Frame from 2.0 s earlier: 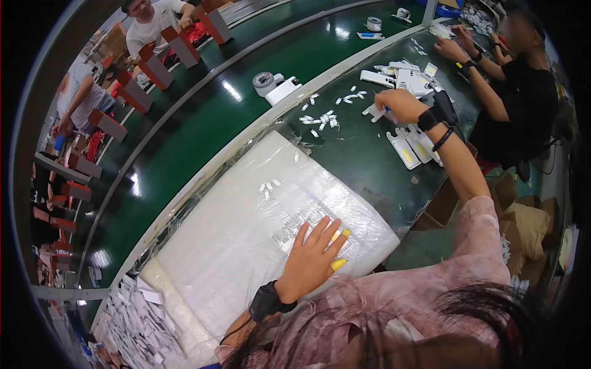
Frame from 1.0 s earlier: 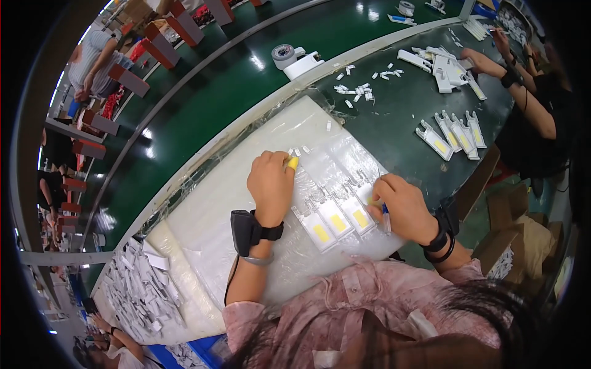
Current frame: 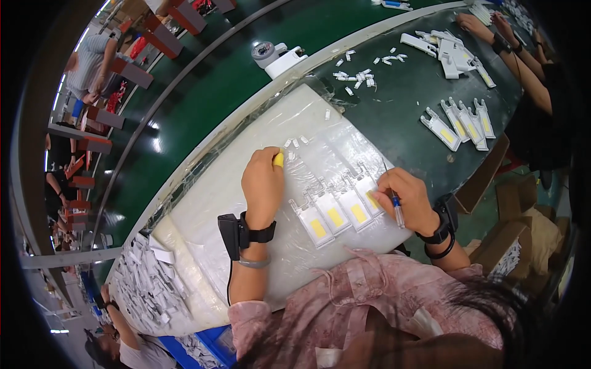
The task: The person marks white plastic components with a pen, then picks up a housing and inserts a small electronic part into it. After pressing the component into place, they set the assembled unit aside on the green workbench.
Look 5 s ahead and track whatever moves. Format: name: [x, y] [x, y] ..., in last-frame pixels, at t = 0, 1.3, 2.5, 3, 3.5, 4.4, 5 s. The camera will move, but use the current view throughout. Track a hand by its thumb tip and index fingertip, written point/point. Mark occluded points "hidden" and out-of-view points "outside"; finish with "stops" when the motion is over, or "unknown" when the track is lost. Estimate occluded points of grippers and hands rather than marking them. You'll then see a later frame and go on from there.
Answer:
blue-handled pen-like screwdriver: [396, 203] [391, 205] [391, 208] [401, 170] [397, 170] [393, 171] [386, 176]
left hand: [277, 160]/[279, 153] [347, 185]/[354, 177] [358, 201]/[358, 182] [364, 207]/[361, 183] [365, 204]/[362, 183] [366, 211]/[364, 185] [364, 212]/[363, 186]
right hand: [379, 195]/[385, 190] [371, 206]/[378, 193] [376, 205]/[379, 196] [380, 172]/[378, 172] [379, 167]/[381, 172] [374, 174]/[373, 175] [365, 180]/[369, 179]

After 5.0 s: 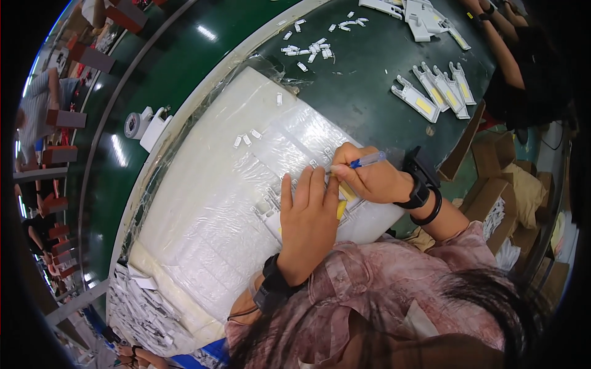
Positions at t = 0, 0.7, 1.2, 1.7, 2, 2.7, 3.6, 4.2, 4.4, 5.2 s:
blue-handled pen-like screwdriver: [357, 163] [367, 139] [368, 141] [367, 143] [367, 144] [372, 220] [351, 172] [351, 171] [350, 173] [342, 171]
white panel with yellow LED: [340, 213] [340, 213] [340, 213] [340, 213] [340, 213] [327, 203] [325, 209] stops
left hand: [338, 203]/[333, 176] [337, 205]/[339, 179] [237, 151]/[235, 138] [285, 190]/[288, 174] [313, 199]/[311, 187] [315, 199]/[312, 185] [318, 209]/[315, 188] [319, 207]/[314, 189] [323, 208]/[318, 186] [325, 212]/[321, 185]
right hand: [334, 172]/[339, 169] [346, 146]/[347, 155] [349, 147]/[351, 156] [346, 151]/[347, 158] [346, 152]/[346, 159] [349, 224]/[346, 221] [330, 179]/[332, 176] [327, 181]/[330, 177] [330, 178]/[329, 174] [322, 180]/[322, 180]

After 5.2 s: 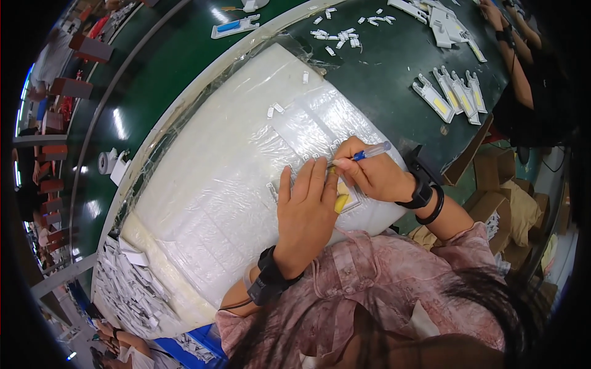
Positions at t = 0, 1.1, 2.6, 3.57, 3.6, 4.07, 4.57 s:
blue-handled pen-like screwdriver: [360, 156] [375, 144] [380, 143] [375, 147] stops
round lamp with white housing: [114, 164] [114, 164] [100, 194] [128, 160] [129, 158] [137, 152] [137, 152]
left hand: [336, 198]/[335, 170] [264, 127]/[266, 115] [126, 171]/[111, 172] [164, 178]/[165, 178] [170, 178]/[171, 175] [245, 152]/[240, 141] [232, 150]/[235, 138]
right hand: [340, 162]/[339, 163] [352, 150]/[352, 155] [357, 149]/[362, 156] [354, 154]/[356, 157] stops

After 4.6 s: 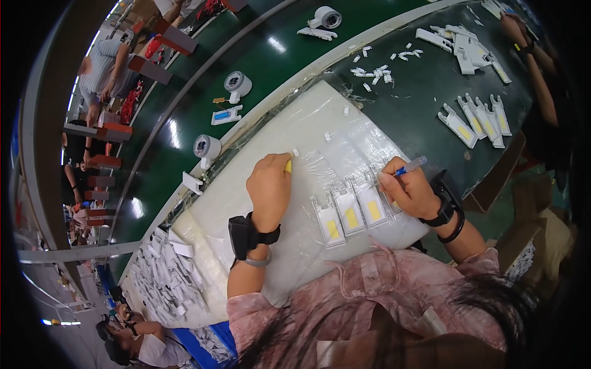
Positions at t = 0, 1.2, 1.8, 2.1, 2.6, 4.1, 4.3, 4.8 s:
blue-handled pen-like screwdriver: [401, 172] [384, 230] [385, 227] [394, 193] [377, 176] [373, 181] [369, 185] [368, 187]
left hand: [286, 168]/[289, 158] [340, 204]/[343, 194] [342, 214]/[342, 197] [348, 217]/[346, 195] [350, 216]/[347, 194] [348, 218]/[351, 196] stops
right hand: [382, 179]/[385, 183] [372, 234]/[362, 232] [370, 233]/[364, 229] [371, 204]/[371, 204] [360, 183]/[363, 185] [354, 189]/[356, 188] [352, 190]/[356, 191] [350, 193]/[354, 193]

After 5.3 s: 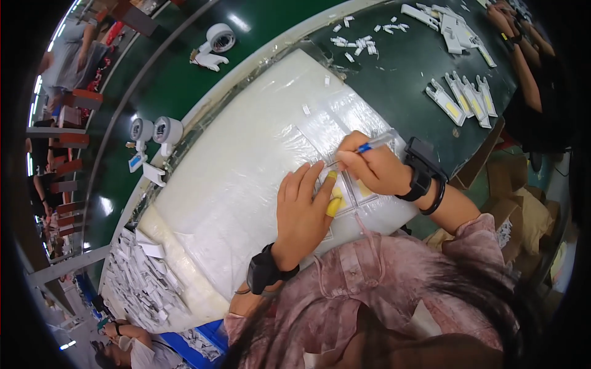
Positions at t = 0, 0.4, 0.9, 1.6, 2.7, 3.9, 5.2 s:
blue-handled pen-like screwdriver: [364, 148] [406, 132] [402, 123] [352, 254] [303, 220] [290, 213] [442, 152]
white panel with yellow LED: [382, 155] [382, 155] [382, 155] [382, 155] [382, 155] [382, 155] [444, 123]
white panel with yellow LED: [361, 186] [361, 186] [361, 186] [361, 186] [361, 186] [361, 186] [434, 128]
white panel with yellow LED: [341, 196] [341, 196] [341, 196] [341, 196] [341, 196] [341, 196] [426, 135]
white panel with yellow LED: hidden [315, 218] [315, 218] [316, 215] [320, 223] [320, 223] [418, 140]
left hand: [327, 198]/[329, 176] [288, 127]/[296, 111] [297, 123]/[302, 115] [301, 211]/[304, 200] [311, 228]/[312, 205] [316, 228]/[316, 203] [262, 202]/[263, 189]
right hand: [342, 161]/[341, 161] [357, 145]/[356, 151] [358, 146]/[357, 151] [344, 250]/[327, 246] [324, 203]/[330, 200] [319, 198]/[319, 196] [423, 139]/[418, 119]

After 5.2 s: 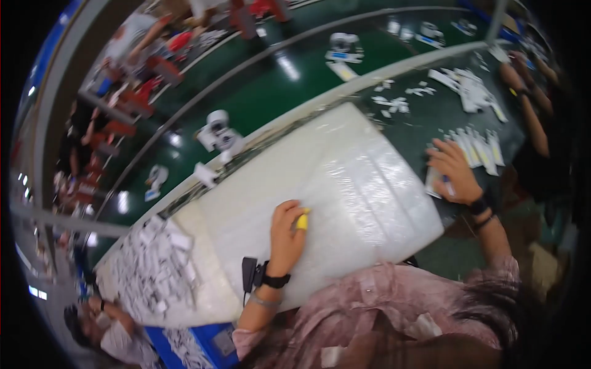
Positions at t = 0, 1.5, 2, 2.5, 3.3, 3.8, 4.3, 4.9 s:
blue-handled pen-like screwdriver: [447, 183] hidden [343, 185] stops
white panel with yellow LED: [452, 166] [466, 150] stops
white panel with yellow LED: [445, 173] [456, 157] stops
round lamp with blue battery housing: [154, 186] [172, 199] [285, 230] [284, 234] [249, 233] [268, 235] [275, 237] [278, 236]
left hand: [299, 221]/[303, 208] [160, 189]/[166, 192] [291, 241]/[294, 226] [301, 257]/[293, 226] [264, 239]/[252, 217] [261, 226]/[271, 212] [273, 237]/[274, 215] [277, 240]/[276, 218]
right hand: [437, 181]/[433, 165] [287, 233]/[278, 225] [284, 212]/[276, 214] [286, 218]/[271, 208] [286, 232]/[289, 223] [286, 235]/[277, 227] [289, 232]/[281, 229] [290, 231]/[283, 229]

